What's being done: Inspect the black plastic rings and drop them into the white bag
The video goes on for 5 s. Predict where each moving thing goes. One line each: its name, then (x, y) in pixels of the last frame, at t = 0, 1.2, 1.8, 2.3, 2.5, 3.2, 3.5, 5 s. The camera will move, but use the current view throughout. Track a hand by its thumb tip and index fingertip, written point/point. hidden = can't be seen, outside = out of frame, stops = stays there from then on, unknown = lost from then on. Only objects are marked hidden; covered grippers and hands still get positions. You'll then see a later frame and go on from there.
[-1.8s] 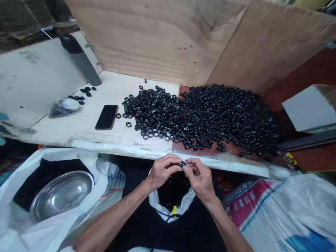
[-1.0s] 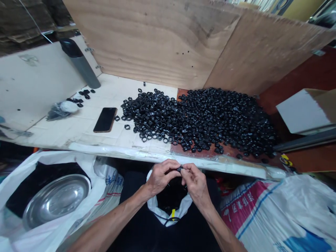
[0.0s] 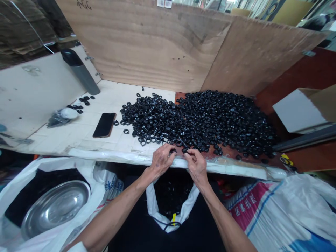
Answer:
black plastic ring: (173, 151) (178, 166) (180, 167) (178, 168) (178, 169) (176, 175) hidden hidden
left hand: (174, 152)/(176, 150) (176, 170)/(177, 164) (178, 170)/(179, 165) (177, 171)/(178, 166) (177, 172)/(178, 166) (176, 179)/(178, 173) (180, 146)/(180, 141) (175, 171)/(178, 163)
right hand: (186, 153)/(187, 152) (180, 168)/(181, 162) (183, 172)/(181, 172) (182, 172)/(181, 172) (182, 172)/(181, 173) (179, 175)/(181, 177) (186, 154)/(184, 150) (181, 167)/(179, 165)

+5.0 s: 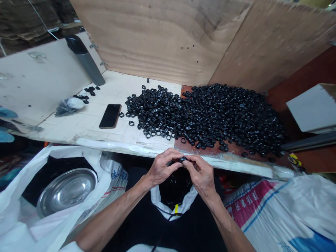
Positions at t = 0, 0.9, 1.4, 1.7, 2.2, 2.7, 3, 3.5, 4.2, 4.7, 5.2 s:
black plastic ring: (182, 160) (183, 162) (182, 166) hidden hidden hidden hidden hidden hidden hidden hidden
black plastic ring: hidden hidden hidden hidden (183, 147) (184, 153) (186, 155) (185, 161) (183, 160) (182, 162) (183, 164)
left hand: (181, 164)/(184, 157) (181, 165)/(183, 158) (178, 170)/(184, 164) (183, 148)/(184, 144) (182, 149)/(183, 149) (183, 159)/(184, 149) (183, 160)/(183, 153) (182, 163)/(182, 158) (182, 165)/(182, 159) stops
right hand: (187, 161)/(185, 159) (184, 169)/(184, 169) (184, 165)/(183, 169) (199, 150)/(200, 144) (193, 147)/(195, 145) (190, 156)/(189, 149) (190, 158)/(188, 152) (187, 165)/(185, 157) (186, 163)/(186, 159) (184, 165)/(184, 163) (187, 166)/(184, 162)

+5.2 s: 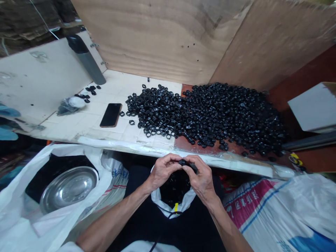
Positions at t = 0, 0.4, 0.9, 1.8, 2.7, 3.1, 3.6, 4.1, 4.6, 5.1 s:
black plastic ring: hidden hidden hidden hidden hidden hidden (169, 137) (172, 143) (180, 151) (179, 156)
left hand: (182, 166)/(181, 160) (183, 166)/(182, 160) (182, 167)/(183, 162) (184, 169)/(185, 163) (190, 170)/(188, 165) (188, 144)/(191, 143) (167, 140)/(167, 135) (173, 145)/(175, 140) (179, 156)/(178, 148) (178, 161)/(180, 154)
right hand: (186, 165)/(184, 161) (188, 166)/(188, 156) (187, 167)/(185, 163) (190, 168)/(189, 175) (194, 155)/(196, 153) (193, 145)/(192, 144) (182, 152)/(178, 147) (186, 149)/(185, 142) (184, 153)/(183, 150) (182, 158)/(181, 156)

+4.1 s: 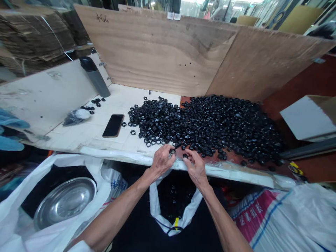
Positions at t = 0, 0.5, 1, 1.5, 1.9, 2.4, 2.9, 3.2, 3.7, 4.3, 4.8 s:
black plastic ring: (172, 152) (179, 161) (178, 165) (181, 168) (183, 168) (182, 170) (182, 170) (181, 173) (177, 172) hidden hidden
left hand: (172, 154)/(174, 150) (178, 165)/(177, 157) (177, 170)/(179, 163) (179, 172)/(181, 166) (181, 172)/(183, 166) (181, 173)/(182, 168) (180, 174)/(181, 168) (180, 176)/(181, 170) (178, 177)/(179, 171) (176, 148)/(177, 145) (170, 154)/(170, 149)
right hand: (185, 158)/(184, 152) (183, 163)/(181, 159) (181, 167)/(180, 165) (184, 170)/(181, 169) (185, 171)/(183, 164) (185, 174)/(182, 173) (185, 174)/(184, 174) (185, 173)/(183, 174) (181, 174)/(180, 174) (184, 153)/(183, 148) (186, 153)/(185, 151)

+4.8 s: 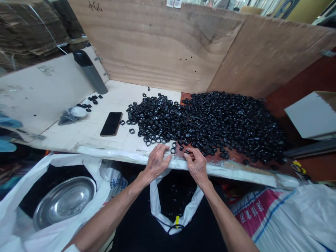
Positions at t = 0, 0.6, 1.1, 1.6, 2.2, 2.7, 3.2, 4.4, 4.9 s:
black plastic ring: (173, 150) (174, 155) (178, 164) (180, 168) (181, 168) (182, 169) stops
left hand: (170, 154)/(171, 148) (174, 158)/(177, 151) (177, 168)/(178, 162) (180, 173)/(181, 166) (180, 173)/(182, 166) stops
right hand: (188, 153)/(186, 150) (180, 158)/(177, 153) (182, 165)/(180, 163) (186, 169)/(182, 167) (187, 172)/(181, 168) (185, 173)/(182, 168) (186, 173)/(183, 169) stops

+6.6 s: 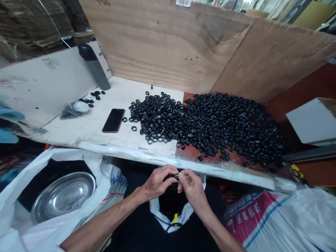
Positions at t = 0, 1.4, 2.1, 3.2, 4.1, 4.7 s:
black plastic ring: hidden (181, 150) (176, 153) hidden (178, 157) (181, 161)
small black plastic piece: hidden (191, 151) (193, 157) hidden (190, 157) (185, 162)
left hand: (175, 180)/(178, 175) (181, 152)/(183, 148) (175, 156)/(179, 150) (171, 154)/(175, 152) (178, 160)/(179, 155) (181, 166)/(181, 159)
right hand: (180, 173)/(179, 180) (190, 151)/(191, 148) (193, 155)/(192, 153) (158, 148)/(161, 145) (190, 160)/(192, 156) (187, 165)/(185, 160)

